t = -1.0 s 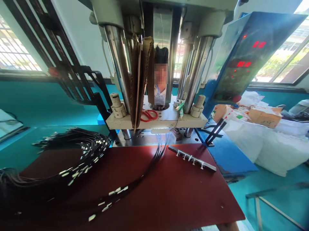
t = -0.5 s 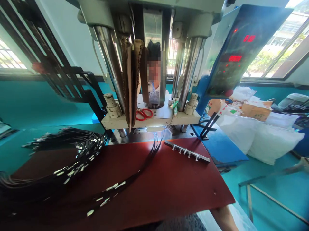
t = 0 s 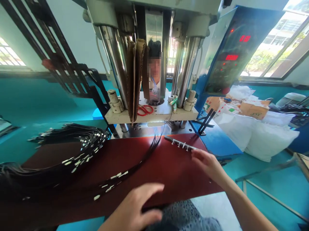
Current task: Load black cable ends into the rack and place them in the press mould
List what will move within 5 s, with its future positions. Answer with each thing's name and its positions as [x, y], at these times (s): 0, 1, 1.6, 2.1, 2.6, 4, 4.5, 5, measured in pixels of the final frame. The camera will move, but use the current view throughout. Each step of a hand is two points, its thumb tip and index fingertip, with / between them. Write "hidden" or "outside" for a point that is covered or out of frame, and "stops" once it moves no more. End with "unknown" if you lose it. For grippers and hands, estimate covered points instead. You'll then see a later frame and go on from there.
right hand: [194, 161]/[191, 157] [220, 155]/[222, 152] [186, 147]/[185, 145] [190, 169]/[188, 170] [229, 183]/[226, 185] unknown

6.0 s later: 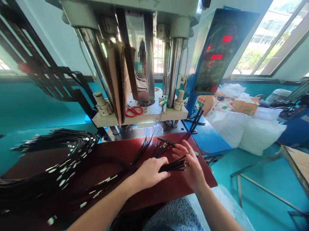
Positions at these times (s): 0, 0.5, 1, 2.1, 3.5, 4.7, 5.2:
dark metal rack bar: [175, 145] [175, 145] [175, 145] [175, 145] [181, 147] stops
bunch of black cables with metal plugs: [138, 169] [141, 169] [140, 167] [137, 164] [135, 164] stops
left hand: [170, 174]/[169, 168] [184, 162]/[180, 163] [183, 163]/[178, 163] [182, 159]/[182, 160] [183, 160]/[180, 162] [180, 151]/[178, 157] [181, 158]/[181, 157]
right hand: [186, 153]/[182, 142] [180, 145]/[171, 145] [184, 160]/[181, 162] [178, 144]/[172, 143] [184, 151]/[179, 156] stops

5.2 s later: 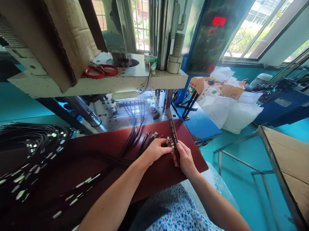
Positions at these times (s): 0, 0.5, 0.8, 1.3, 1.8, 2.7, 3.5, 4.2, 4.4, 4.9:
dark metal rack bar: [174, 137] [169, 136] [174, 135] [172, 136] [169, 136] [168, 136] [170, 138] [164, 137] [165, 137] [167, 138]
bunch of black cables with metal plugs: [118, 160] [118, 160] [117, 159] [117, 159] [117, 159] [116, 159] [113, 158] stops
left hand: [174, 148]/[174, 147] [171, 148]/[171, 147] [170, 140]/[168, 139] [171, 143]/[169, 149] [170, 144]/[169, 148] [167, 140]/[165, 143] [164, 134]/[164, 138] [163, 136]/[158, 139] [162, 133]/[160, 136] [161, 132]/[158, 136]
right hand: [177, 142]/[171, 145] [173, 144]/[167, 142] [177, 142]/[172, 147] [177, 144]/[170, 142] [173, 146]/[167, 142] [172, 147]/[167, 142] [175, 146]/[169, 143] [170, 148]/[165, 144] [172, 146]/[166, 143] [173, 148]/[168, 140]

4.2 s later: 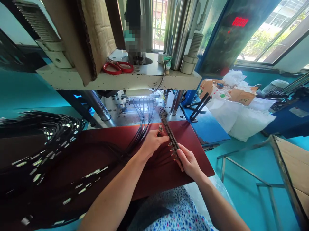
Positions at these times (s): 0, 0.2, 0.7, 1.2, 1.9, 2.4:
left hand: [171, 137]/[166, 139] [171, 134]/[168, 136] [169, 132]/[166, 136] [168, 133]/[165, 137] [165, 130]/[165, 132] [165, 132]/[163, 134]

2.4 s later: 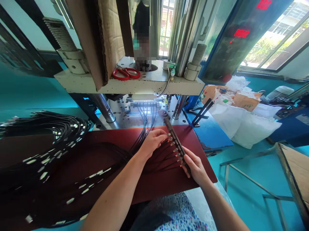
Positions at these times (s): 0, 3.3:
dark metal rack bar: [177, 145] [189, 170]
dark metal rack bar: [145, 103] [171, 113]
bunch of black cables with white tags: [116, 165] [171, 155]
left hand: [168, 136]/[166, 138] [180, 138]/[182, 144]
right hand: [185, 155]/[179, 146] [186, 109]/[185, 113]

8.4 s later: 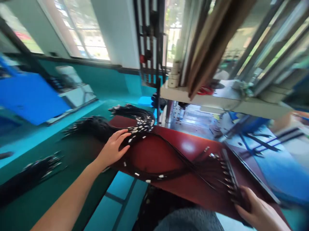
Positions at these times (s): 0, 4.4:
bunch of black cables with metal plugs: [187, 163] [188, 131]
left hand: [130, 144]/[133, 135] [190, 121]/[196, 120]
right hand: [238, 203]/[238, 192] [207, 125]/[204, 121]

